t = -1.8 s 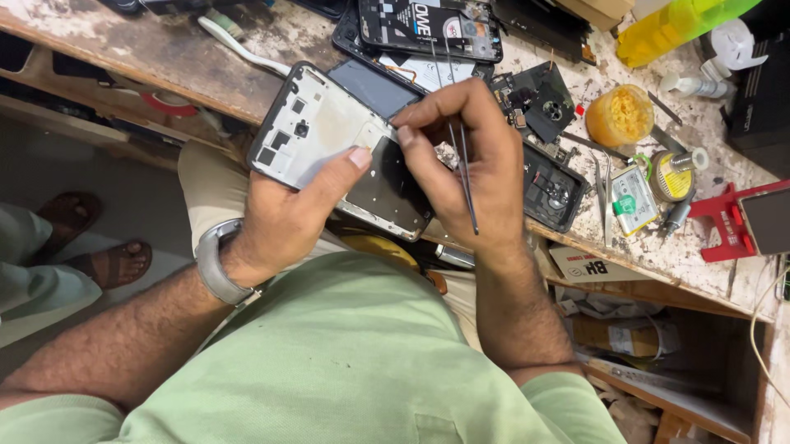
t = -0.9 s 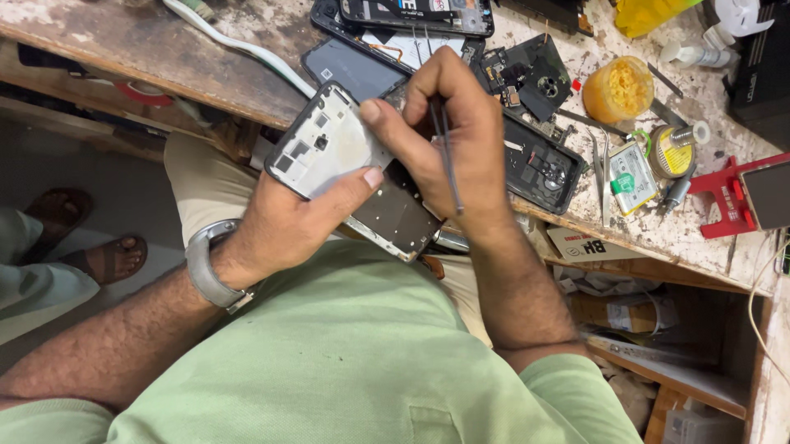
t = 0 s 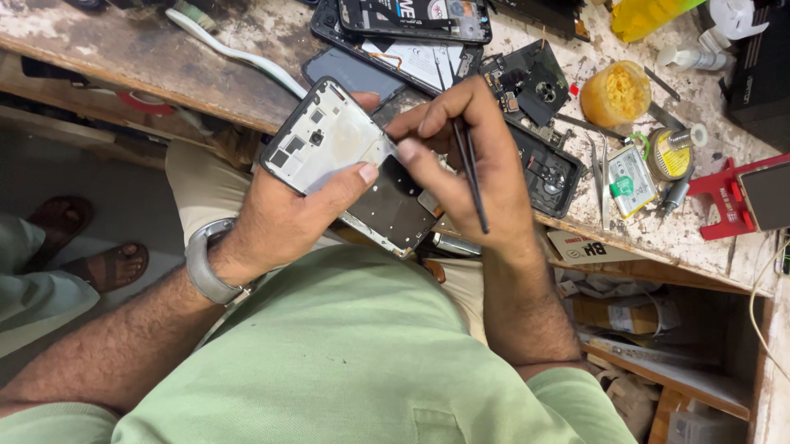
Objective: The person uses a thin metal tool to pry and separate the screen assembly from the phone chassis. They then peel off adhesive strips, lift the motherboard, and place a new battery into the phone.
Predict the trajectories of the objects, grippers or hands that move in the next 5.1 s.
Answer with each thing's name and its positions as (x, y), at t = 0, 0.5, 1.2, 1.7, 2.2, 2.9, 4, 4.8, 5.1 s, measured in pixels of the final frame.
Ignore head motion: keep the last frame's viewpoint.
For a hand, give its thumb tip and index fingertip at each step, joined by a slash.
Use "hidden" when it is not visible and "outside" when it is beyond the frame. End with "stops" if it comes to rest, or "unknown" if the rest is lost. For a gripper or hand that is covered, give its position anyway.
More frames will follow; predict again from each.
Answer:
silver and black phone chassis: (354, 168) (338, 157) (352, 155) (336, 146) (372, 176) (391, 201) (430, 213) (407, 205) (416, 203)
long black tweezers: (463, 146) (388, 114) (435, 73) (415, 60) (443, 145) (465, 191) (494, 205) (468, 187) (507, 193)
left hand: (369, 173)/(372, 107) (355, 168)/(355, 90) (359, 157)/(368, 123) (346, 150)/(357, 110) (380, 170)/(388, 119) (397, 192)/(412, 149) (442, 210)/(445, 175) (414, 198)/(420, 173) (425, 193)/(439, 156)
right hand: (405, 145)/(431, 122) (359, 130)/(361, 110) (372, 64)/(404, 41) (351, 45)/(375, 23) (416, 131)/(427, 103) (441, 176)/(445, 155) (468, 177)/(473, 165) (441, 169)/(443, 162) (472, 173)/(480, 162)

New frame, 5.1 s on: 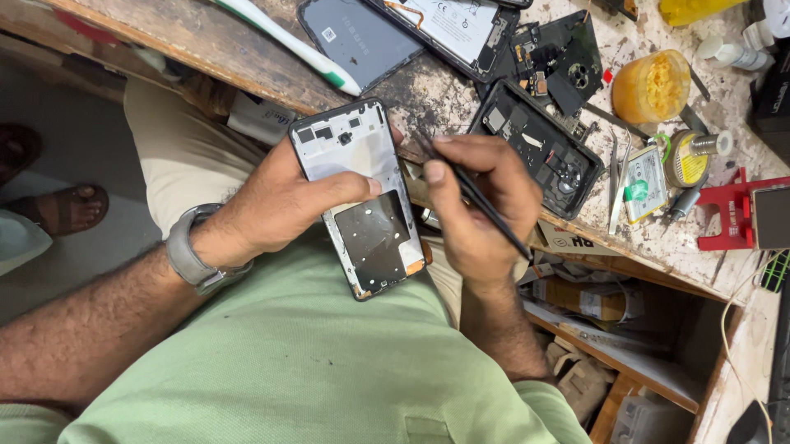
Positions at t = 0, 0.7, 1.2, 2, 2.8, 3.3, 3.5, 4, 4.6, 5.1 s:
silver and black phone chassis: (358, 197) (359, 194) (374, 187) (373, 176) (377, 167) (350, 172) (342, 177) (325, 171) (320, 176) (352, 124)
long black tweezers: (475, 197) (445, 173) (464, 162) (426, 148) (441, 128) (428, 130) (410, 133) (386, 102) (443, 91) (500, 103)
left hand: (370, 186)/(394, 136) (367, 181)/(383, 151) (382, 172)/(396, 145) (378, 152)/(392, 128) (388, 147)/(405, 123) (359, 150)/(379, 128) (351, 156)/(370, 134) (335, 154)/(352, 126) (324, 157)/(366, 118) (250, 66)/(348, 116)
right hand: (434, 165)/(446, 152) (400, 141)/(408, 129) (415, 130)/(422, 120) (383, 124)/(386, 108) (397, 113)/(398, 91) (385, 118)/(387, 94) (363, 121)/(362, 100) (327, 101)/(324, 80) (397, 45)/(380, 12) (437, 52)/(464, 25)

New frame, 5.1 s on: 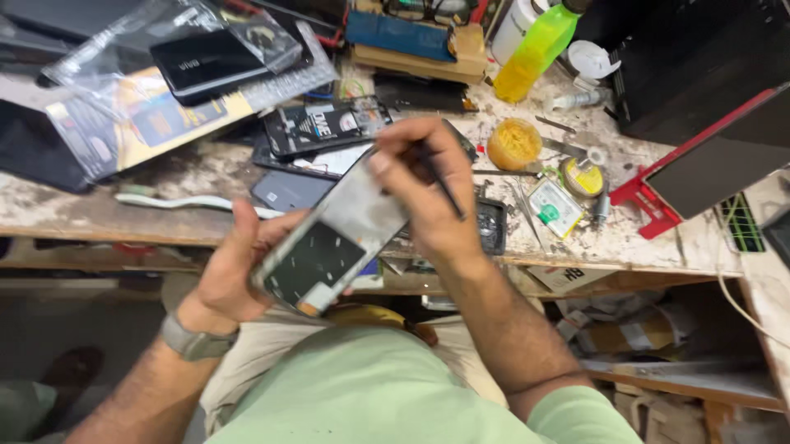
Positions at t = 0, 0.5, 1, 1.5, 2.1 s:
silver and black phone chassis: (336, 232) (285, 214) (265, 211) (273, 226) (256, 246)
long black tweezers: (437, 175) (423, 175) (419, 181) (402, 193) (396, 207)
left hand: (252, 219)/(333, 229) (335, 223)/(300, 147) (314, 231)/(317, 187) (313, 253)/(321, 215) (283, 264)/(291, 196)
right hand: (377, 161)/(388, 139) (389, 162)/(400, 136) (358, 186)/(387, 170) (366, 156)/(349, 173) (365, 190)/(378, 160)

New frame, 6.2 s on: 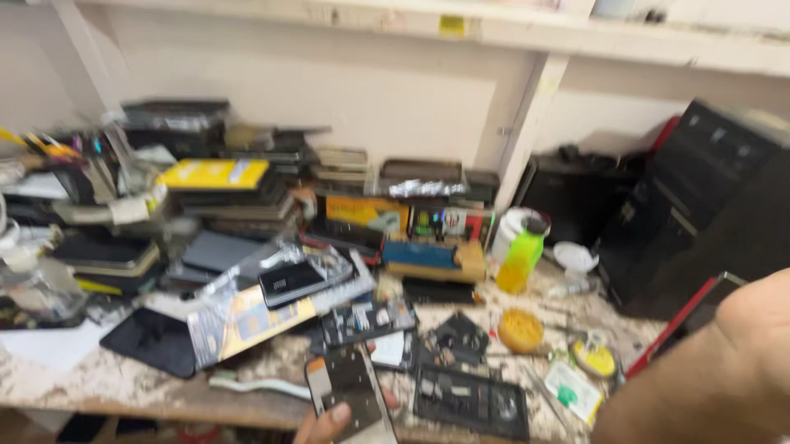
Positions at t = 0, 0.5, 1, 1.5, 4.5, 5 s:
silver and black phone chassis: (352, 401) (345, 385) (352, 421) (361, 441) outside outside
left hand: (342, 406)/(365, 358) (290, 372)/(359, 345) (282, 373)/(357, 350) (295, 400)/(372, 371) (307, 435)/(367, 402) (301, 434)/(363, 409)

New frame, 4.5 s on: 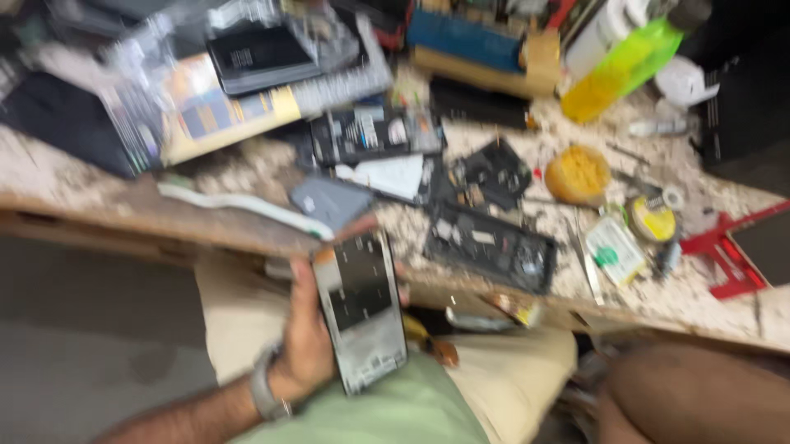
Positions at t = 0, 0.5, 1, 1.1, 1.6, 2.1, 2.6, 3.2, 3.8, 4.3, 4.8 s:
silver and black phone chassis: (360, 311) (352, 312) (369, 303) (374, 291) (391, 269) stops
long black tweezers: hidden hidden hidden hidden (484, 279) (446, 275) (447, 272) (447, 269) (451, 270) (454, 270) (449, 264)
left hand: (287, 257)/(367, 222) (277, 258)/(362, 229) (301, 239)/(389, 224) (316, 221)/(401, 211) (343, 193)/(426, 188) (339, 201)/(414, 191) (338, 200)/(415, 190) (339, 205)/(412, 193) (334, 205)/(407, 193) (334, 212)/(397, 202) (341, 210)/(405, 201)

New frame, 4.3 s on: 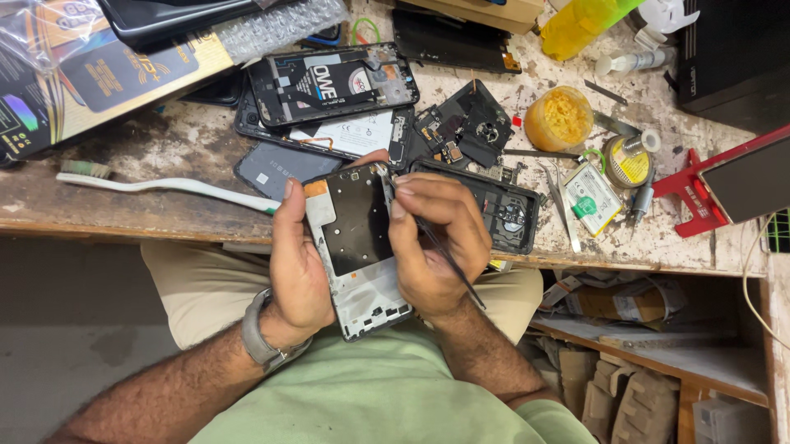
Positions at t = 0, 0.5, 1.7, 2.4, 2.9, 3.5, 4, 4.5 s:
long black tweezers: (433, 241) (428, 234) (431, 243) (426, 250) (414, 258) (416, 254) (405, 261) (416, 260)
left hand: (291, 184)/(363, 166) (299, 182)/(372, 165) (299, 184)/(386, 165) (300, 188)/(386, 169) (305, 185)/(393, 171) stops
right hand: (398, 202)/(405, 199) (393, 200)/(397, 194) (391, 209)/(394, 204) (386, 216)/(392, 210) (373, 222)/(379, 219) (375, 218)/(379, 216) (366, 227)/(373, 224) (377, 224)/(384, 224)

